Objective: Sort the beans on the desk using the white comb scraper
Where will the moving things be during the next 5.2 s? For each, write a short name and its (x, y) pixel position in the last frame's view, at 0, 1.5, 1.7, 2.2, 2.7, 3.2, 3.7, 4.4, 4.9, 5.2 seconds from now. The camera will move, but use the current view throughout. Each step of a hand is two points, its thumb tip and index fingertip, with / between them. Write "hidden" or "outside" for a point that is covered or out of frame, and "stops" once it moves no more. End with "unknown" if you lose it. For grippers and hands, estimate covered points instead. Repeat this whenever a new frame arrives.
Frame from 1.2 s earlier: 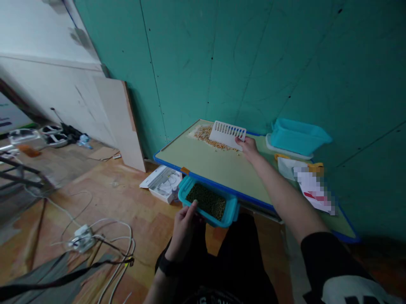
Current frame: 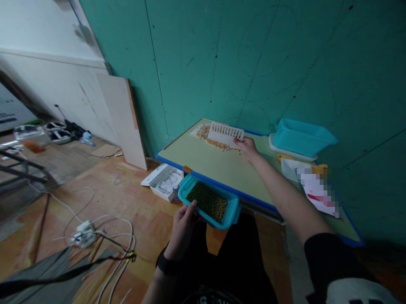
white slotted comb scraper: (225, 135) (220, 136) (219, 136) (219, 137) (219, 136) (215, 136) (215, 138) (221, 133) (245, 139) (267, 156)
small batch of yellow beans: (219, 145) (215, 148) stops
right hand: (231, 138)/(232, 139) (226, 140)/(227, 139) (226, 141)/(227, 139) (227, 140)/(228, 138) (226, 139)/(227, 139) (222, 139)/(224, 136) (222, 140)/(224, 138) (228, 137)/(229, 136) (250, 143)/(252, 143) (273, 164)/(272, 162)

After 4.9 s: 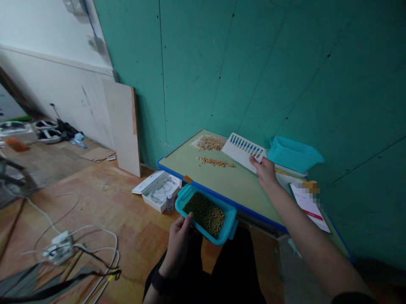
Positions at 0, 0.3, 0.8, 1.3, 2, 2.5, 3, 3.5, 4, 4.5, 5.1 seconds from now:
white slotted comb scraper: (244, 153) (264, 170) (257, 170) (255, 169) (251, 170) (252, 170) (248, 171) (246, 177) (241, 187) (254, 166) (253, 168)
left hand: (193, 214)/(193, 226) (200, 214)/(200, 228) (200, 214)/(199, 228) (199, 215)/(198, 228) (198, 214)/(197, 228) (199, 213)/(197, 228) (198, 213)/(196, 228) (198, 206)/(195, 220) (197, 205)/(194, 219) (197, 209)/(195, 223) (196, 208)/(195, 224)
right hand: (249, 157)/(250, 157) (270, 179)/(269, 176) (264, 176)/(263, 175) (262, 175)/(261, 175) (259, 176)/(258, 177) (260, 175)/(258, 175) (256, 177)/(255, 177) (254, 185)/(252, 184) (254, 193)/(250, 190) (262, 171)/(262, 172) (261, 174)/(261, 173)

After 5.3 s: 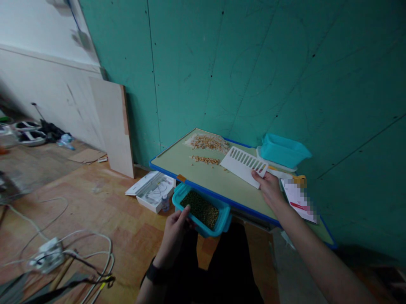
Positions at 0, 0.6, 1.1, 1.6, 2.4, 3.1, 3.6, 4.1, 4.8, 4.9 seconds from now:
white slotted comb scraper: (244, 166) (233, 166) (226, 189) (212, 152) (200, 152) (197, 154) (203, 160) (213, 178) (195, 162) (196, 168)
teal plastic container with beans: (202, 209) (201, 209) (201, 209) (191, 205) (190, 206) (189, 205) (187, 202) (191, 202) (179, 199) (179, 199)
small batch of yellow beans: (206, 160) (206, 160) (206, 160) (206, 160) (191, 161) (191, 165) (200, 162) (207, 160) stops
left hand: (189, 207)/(189, 221) (190, 207)/(189, 221) (189, 205)/(188, 219) (179, 202)/(178, 215) (177, 204)/(177, 218) (176, 202)/(176, 216) (175, 197)/(175, 210) (177, 196)/(177, 210) (165, 194)/(163, 206) (165, 194)/(163, 207)
right hand: (251, 171)/(251, 170) (242, 172)/(240, 172) (237, 196)/(235, 194) (219, 158)/(220, 158) (207, 155)/(208, 155) (204, 159)/(205, 158) (210, 166)/(210, 165) (220, 183)/(220, 183) (203, 168)/(204, 167) (204, 173)/(205, 171)

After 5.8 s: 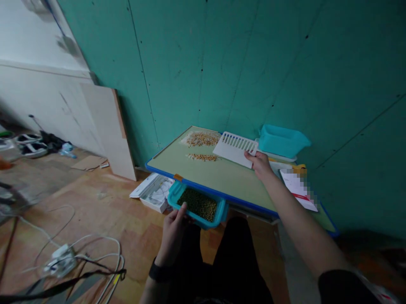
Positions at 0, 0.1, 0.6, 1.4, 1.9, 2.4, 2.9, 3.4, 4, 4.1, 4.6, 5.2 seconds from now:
white slotted comb scraper: (235, 149) (238, 148) (235, 151) (232, 154) (231, 154) (229, 155) (226, 159) (227, 175) (208, 164) (206, 170) (240, 152) (233, 155)
teal plastic container with beans: (197, 204) (198, 204) (198, 204) (198, 204) (197, 204) (197, 204) (197, 203) (194, 203) (186, 199) (187, 200) (195, 206) (196, 204)
left hand: (187, 205)/(186, 217) (187, 205)/(187, 218) (187, 206)/(187, 218) (187, 206)/(187, 217) (186, 206)/(186, 218) (185, 206)/(186, 218) (185, 204)/(185, 216) (181, 199)/(182, 212) (173, 194)/(172, 208) (173, 195)/(172, 209) (182, 203)/(183, 217) (184, 204)/(185, 217)
right hand: (243, 152)/(243, 152) (246, 152)/(246, 151) (243, 153)/(244, 154) (239, 155)/(241, 156) (239, 157)/(241, 156) (238, 158)/(240, 158) (235, 162)/(236, 162) (234, 180)/(235, 178) (216, 169)/(217, 169) (216, 175)/(216, 173) (245, 156)/(247, 154) (240, 159)/(241, 159)

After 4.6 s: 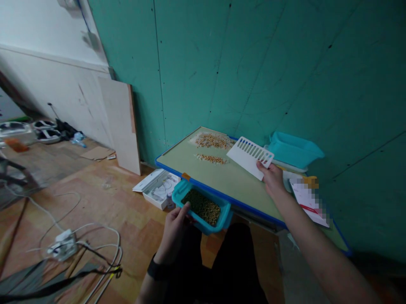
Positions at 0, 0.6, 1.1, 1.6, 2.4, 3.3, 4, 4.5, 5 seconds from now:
white slotted comb scraper: (250, 157) (243, 159) (240, 160) (239, 161) (237, 163) (236, 166) (239, 192) (224, 166) (230, 180)
teal plastic container with beans: (202, 207) (203, 205) (203, 206) (203, 205) (203, 206) (203, 206) (211, 208) (201, 202) (195, 202)
left hand: (189, 202)/(188, 216) (191, 203)/(191, 217) (191, 203)/(191, 216) (192, 203)/(191, 216) (191, 204)/(191, 216) (191, 203)/(191, 217) (199, 201)/(198, 215) (188, 196)/(187, 210) (182, 194)/(181, 208)
right hand: (256, 161)/(257, 160) (251, 164)/(251, 164) (249, 165)/(249, 165) (248, 166)/(249, 166) (247, 168)/(247, 168) (247, 172)/(244, 170) (247, 206)/(245, 202) (232, 175)/(231, 175) (239, 186)/(238, 185)

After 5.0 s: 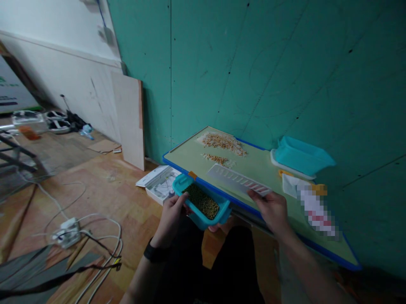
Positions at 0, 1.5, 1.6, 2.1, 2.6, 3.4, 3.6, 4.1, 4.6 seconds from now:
white slotted comb scraper: (239, 182) (247, 163) (246, 163) (244, 164) (241, 166) (255, 183) (248, 186) (239, 175) (244, 167)
left hand: (189, 192)/(187, 206) (195, 202)/(193, 216) (195, 202)/(193, 216) (194, 202)/(193, 216) (194, 203)/(193, 217) (196, 202)/(193, 214) (196, 199)/(192, 212) (191, 193)/(189, 208) (190, 194)/(188, 208)
right hand: (247, 188)/(246, 187) (256, 169)/(256, 169) (256, 169)/(256, 169) (255, 169)/(254, 169) (253, 172)/(251, 172) (265, 191)/(262, 189) (255, 196)/(253, 195) (248, 184)/(246, 184) (252, 174)/(251, 173)

